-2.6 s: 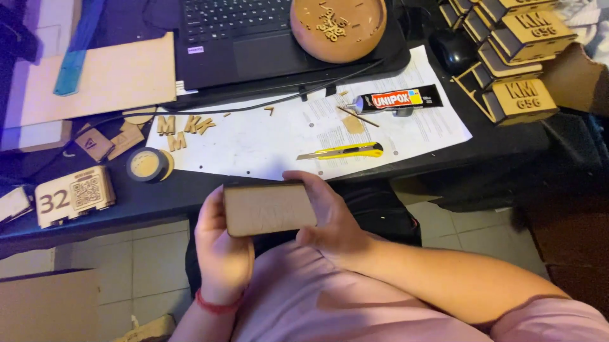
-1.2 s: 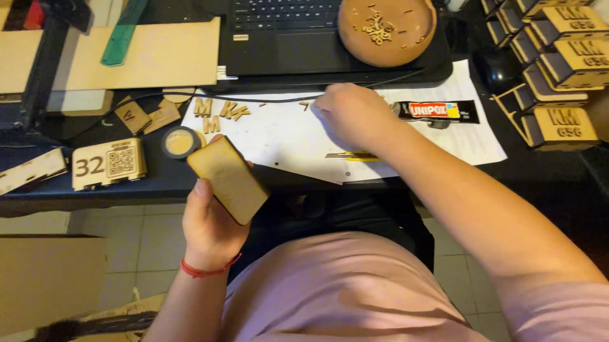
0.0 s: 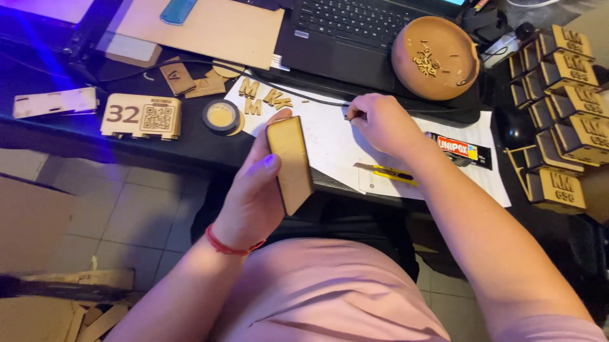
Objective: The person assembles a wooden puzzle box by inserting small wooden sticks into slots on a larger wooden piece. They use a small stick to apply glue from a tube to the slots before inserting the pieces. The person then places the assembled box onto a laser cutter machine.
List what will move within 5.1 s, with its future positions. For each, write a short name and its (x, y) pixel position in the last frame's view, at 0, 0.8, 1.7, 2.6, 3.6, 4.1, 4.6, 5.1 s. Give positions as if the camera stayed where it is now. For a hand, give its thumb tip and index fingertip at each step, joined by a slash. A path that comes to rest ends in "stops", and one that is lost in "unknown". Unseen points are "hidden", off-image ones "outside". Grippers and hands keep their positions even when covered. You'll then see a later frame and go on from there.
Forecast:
slotted wooden stand assembly: (290, 163) (303, 166) (304, 168) (300, 159) (238, 148) (267, 144) (302, 139) (344, 132)
small wooden stick: (346, 117) (314, 123) (312, 126) (316, 178) outside hidden hidden hidden
left hand: (278, 158)/(289, 110) (296, 167)/(298, 120) (302, 168)/(299, 121) (298, 158)/(292, 113) (230, 137)/(230, 114) unknown
right hand: (354, 120)/(350, 119) (322, 119)/(314, 118) (322, 123)/(318, 123) (326, 177)/(321, 173) outside outside outside (372, 169)/(402, 93)

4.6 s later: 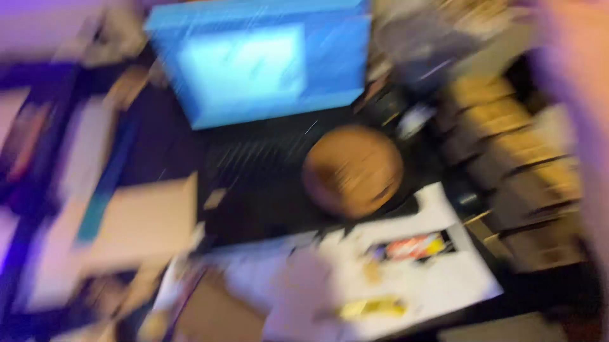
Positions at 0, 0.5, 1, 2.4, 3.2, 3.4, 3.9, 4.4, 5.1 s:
slotted wooden stand assembly: outside outside outside outside (254, 323) (258, 320) stops
right hand: (523, 17)/(519, 17) outside/(293, 301) outside outside/(276, 284) (285, 313)/(280, 296) (279, 306)/(282, 299) (278, 306)/(285, 299) (311, 306)/(296, 261) outside/(364, 336)

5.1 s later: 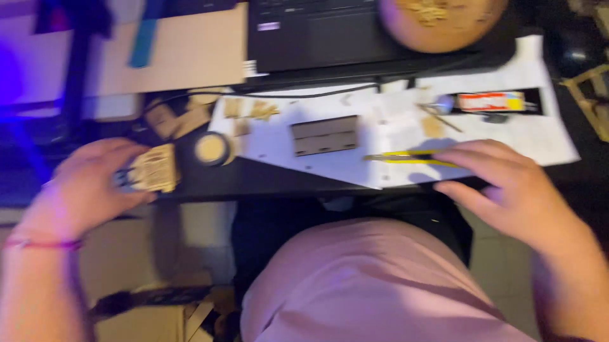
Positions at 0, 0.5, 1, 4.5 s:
wooden number 32 QR plaque: (147, 171) (198, 206) (289, 209) (301, 167)
left hand: (148, 200)/(144, 152) (217, 242)/(190, 160) (262, 201)/(282, 173) outside
right hand: (441, 190)/(437, 157) (480, 163)/(481, 142) (481, 108)/(472, 91) (279, 168)/(279, 160)

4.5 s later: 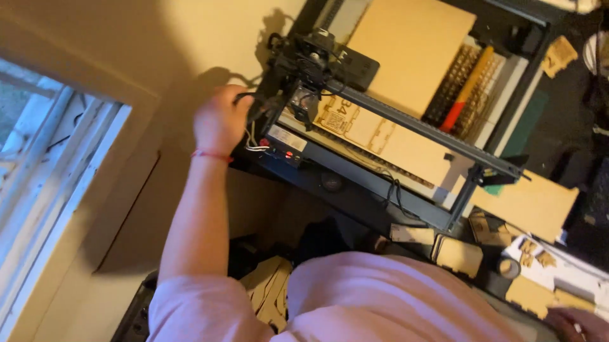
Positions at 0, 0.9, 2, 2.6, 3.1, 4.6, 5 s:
black-handled pliers: hidden (417, 240) (455, 257) (476, 260) stops
laser cutter head: (304, 105) (304, 105) (323, 107) (418, 111) (480, 90) (492, 89) (492, 89)
black box marked E: (355, 68) (355, 68) (355, 68) (355, 68) (355, 68) (355, 68) (365, 76)
left hand: (249, 98)/(245, 92) (373, 236)/(377, 234) (333, 119)/(317, 117) (418, 135)/(393, 128) (474, 113)/(451, 103) (463, 77)/(450, 76) (355, 87)/(383, 54)
right hand: (548, 315)/(545, 305) (422, 230)/(401, 232) (474, 270)/(471, 253) (489, 272)/(493, 258) (459, 307)/(459, 295) (467, 320)/(465, 312) (442, 326)/(442, 318)

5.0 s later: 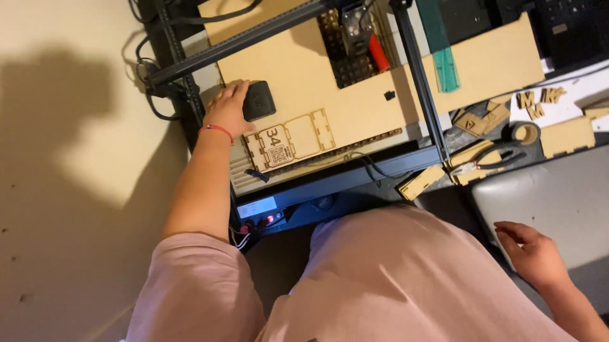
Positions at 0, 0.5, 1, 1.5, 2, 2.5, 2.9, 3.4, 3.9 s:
black box marked E: (257, 100) (326, 115) (330, 93) (291, 69) (284, 71) stops
wooden sheet engraved with 34: (290, 76) (290, 76) (290, 76) (290, 76) (290, 76) (287, 94) stops
left hand: (254, 127)/(247, 80) (317, 140)/(316, 100) (323, 113)/(320, 75) (289, 87)/(272, 53) (254, 147)/(243, 141) (250, 138)/(249, 147) (248, 128)/(249, 142) (250, 128)/(252, 143) (261, 130)/(260, 135)
right hand: (502, 235)/(497, 226) (480, 246)/(474, 238) (493, 252)/(489, 244) (502, 259)/(499, 252) (350, 146)/(358, 144) (342, 144)/(348, 134) stops

